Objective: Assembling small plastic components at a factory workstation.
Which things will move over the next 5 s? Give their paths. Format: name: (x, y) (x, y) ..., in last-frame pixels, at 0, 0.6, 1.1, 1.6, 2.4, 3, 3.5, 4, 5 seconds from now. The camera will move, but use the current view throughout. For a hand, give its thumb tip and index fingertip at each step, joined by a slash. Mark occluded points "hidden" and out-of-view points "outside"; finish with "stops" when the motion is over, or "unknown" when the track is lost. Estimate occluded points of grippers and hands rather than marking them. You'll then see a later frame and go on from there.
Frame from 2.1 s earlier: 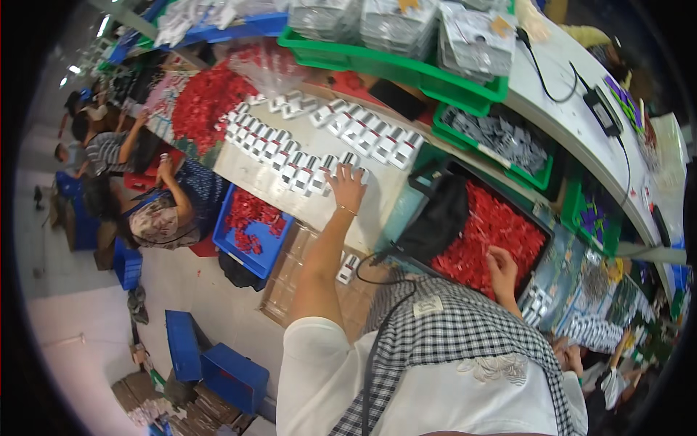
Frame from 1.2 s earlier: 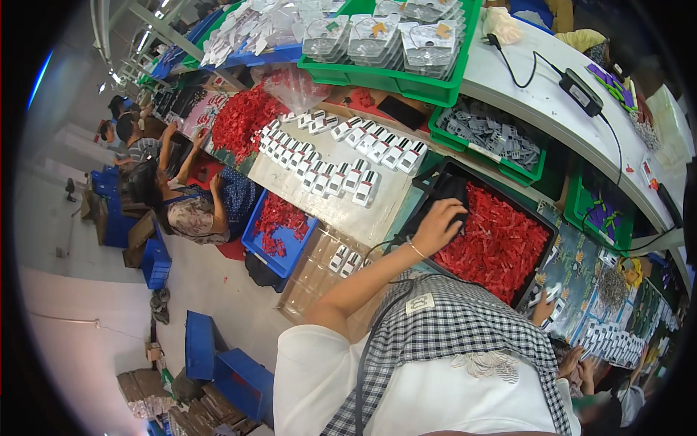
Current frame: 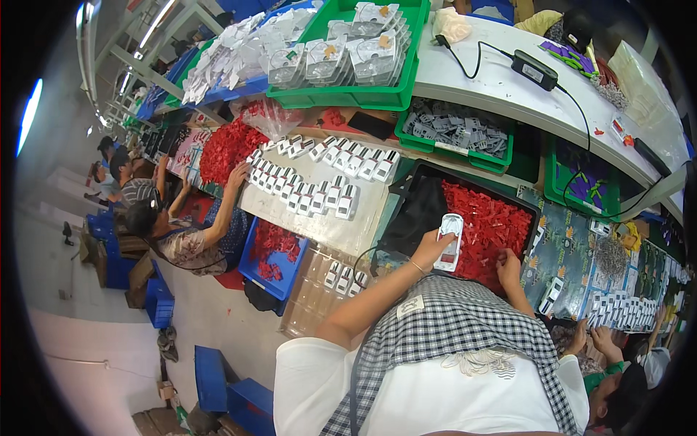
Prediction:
white toy car shell: (448, 242) (461, 249) (463, 250) (466, 249) (467, 252) (464, 253) (461, 253) (456, 254) (370, 209)
left hand: (453, 236)/(457, 237) (466, 242)/(470, 241) (466, 241)/(470, 244) (458, 238)/(465, 244) (461, 240)/(470, 245) (463, 244)/(465, 246) (463, 246)/(464, 248) (459, 247)/(459, 249) (376, 215)/(370, 200)
right hand: (498, 259)/(500, 254) (491, 259)/(493, 254) (498, 244)/(499, 237) (469, 259)/(467, 248) (467, 256)/(468, 252) (469, 248)/(479, 235) (467, 248)/(471, 242) (461, 248)/(466, 244) (476, 260)/(474, 258)

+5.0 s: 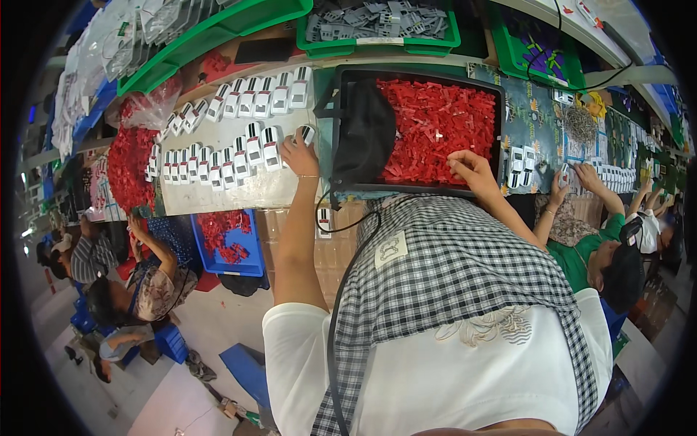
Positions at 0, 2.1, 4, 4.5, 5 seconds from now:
white toy car shell: (302, 140) (284, 150) stops
white toy car shell: (515, 167) (497, 156) (490, 120) (479, 121) (460, 122)
left hand: (311, 143)/(297, 130) outside unknown
right hand: (452, 162)/(448, 159) (496, 175)/(512, 167) (498, 143)/(509, 131) (489, 144)/(502, 130) (491, 156)/(497, 125)

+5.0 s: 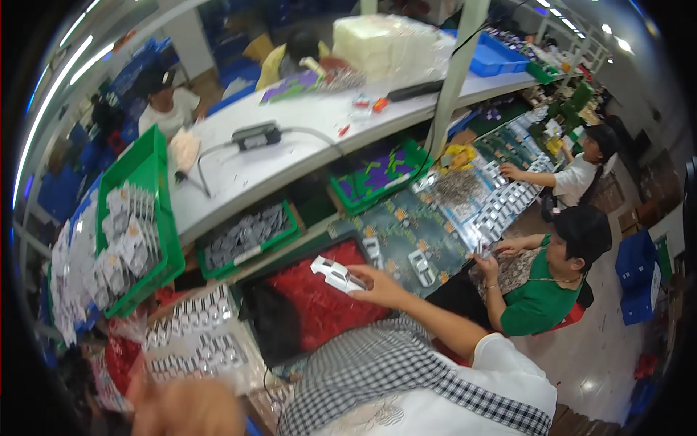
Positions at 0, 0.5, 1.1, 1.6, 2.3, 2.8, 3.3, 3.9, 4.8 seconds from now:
white toy car shell: (338, 276) (305, 325) (288, 320) (285, 329) (301, 316) (311, 318) (312, 323) (314, 321) (317, 318)
small red plastic insert: hidden hidden hidden hidden (320, 295) (313, 316) (317, 323) (316, 319) hidden
left hand: (247, 334)/(200, 286) (307, 323)/(305, 318) (287, 315)/(293, 315) (277, 324)/(288, 319) (289, 309)/(303, 304) (305, 309)/(318, 306) (304, 312)/(318, 306) (307, 310)/(319, 304) (321, 312)/(325, 310)
right hand: (354, 292)/(350, 266) (348, 258)/(339, 236) outside (355, 279)/(353, 275) (327, 294)/(327, 289) (323, 323)/(321, 318) (325, 324)/(320, 320) (323, 316)/(318, 313) (325, 315)/(316, 293)

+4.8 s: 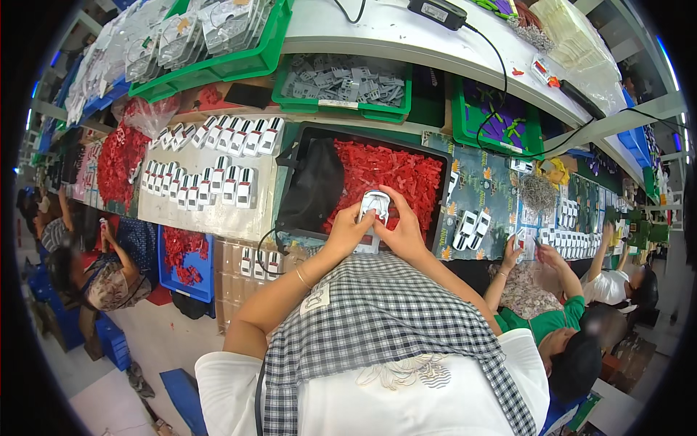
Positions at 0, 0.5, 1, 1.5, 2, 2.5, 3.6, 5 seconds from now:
white toy car shell: (371, 219) (371, 224) (347, 214) (276, 191) (252, 188) (243, 180) (240, 191) (240, 191)
white toy car shell: (465, 230) (465, 230) (465, 230) (465, 230) (465, 230) (464, 231) (335, 222) (379, 223)
left hand: (372, 212)/(375, 212) (371, 218)/(373, 215) (343, 206)/(347, 202) (287, 200)/(272, 181) (263, 194)/(252, 177) (245, 178)/(234, 163) (338, 212)/(340, 212) (380, 212)/(386, 210)
right hand: (378, 219)/(383, 191) (378, 217)/(379, 196) (369, 215)/(376, 191) (379, 219)/(377, 210) (374, 221)/(373, 215) (451, 243)/(463, 239) (400, 207)/(398, 203) (389, 220)/(403, 205)

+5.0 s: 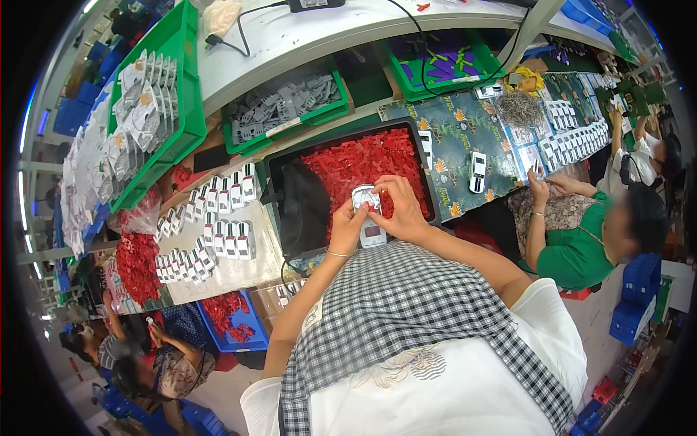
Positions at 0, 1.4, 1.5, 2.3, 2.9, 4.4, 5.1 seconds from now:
white toy car shell: (368, 215) (267, 227) (274, 229) (284, 232) (282, 226) (239, 246) (239, 246)
white toy car shell: hidden hidden hidden (405, 180) (405, 180) (462, 179) (333, 218)
white toy car shell: (210, 230) (210, 230) (210, 230) (206, 226) (192, 249) stops
left hand: (365, 204)/(371, 199) (273, 234)/(259, 225) (278, 234)/(265, 225) (228, 228)/(214, 225) (288, 227)/(263, 213) (301, 211)/(290, 189) (340, 229)/(334, 214)
right hand: (373, 209)/(378, 189) (373, 212)/(370, 204) (372, 213)/(369, 206) (356, 226)/(355, 222) (345, 221)/(344, 217) (452, 185)/(455, 190) (364, 198)/(366, 192)

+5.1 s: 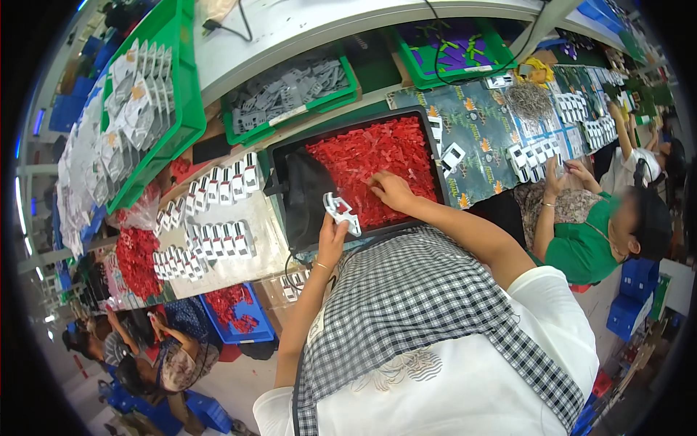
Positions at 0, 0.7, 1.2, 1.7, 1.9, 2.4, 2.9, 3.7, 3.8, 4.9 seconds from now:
white toy car shell: (342, 214) (345, 220) (361, 207) (357, 199) (357, 199) (358, 197) (364, 203) (360, 201) (363, 203) (374, 207)
small red plastic insert: (368, 181) (348, 209) hidden hidden hidden hidden hidden (360, 195) (362, 198) (372, 204)
left hand: (347, 222)/(341, 207) (331, 203)/(351, 200) (357, 192)/(369, 194) (348, 177)/(363, 177) (350, 179)/(363, 179) (349, 177)/(363, 174) (354, 180)/(369, 180) (346, 185)/(365, 183) (347, 186)/(366, 183) (364, 194)/(374, 195)
right hand: (371, 189)/(373, 183) (358, 212)/(358, 205) (372, 213)/(367, 204) (370, 200)/(361, 195) (374, 204)/(362, 197) (376, 208)/(376, 197) (377, 211)/(380, 203) (373, 200)/(372, 194) (373, 202)/(372, 196) (381, 207)/(382, 203)

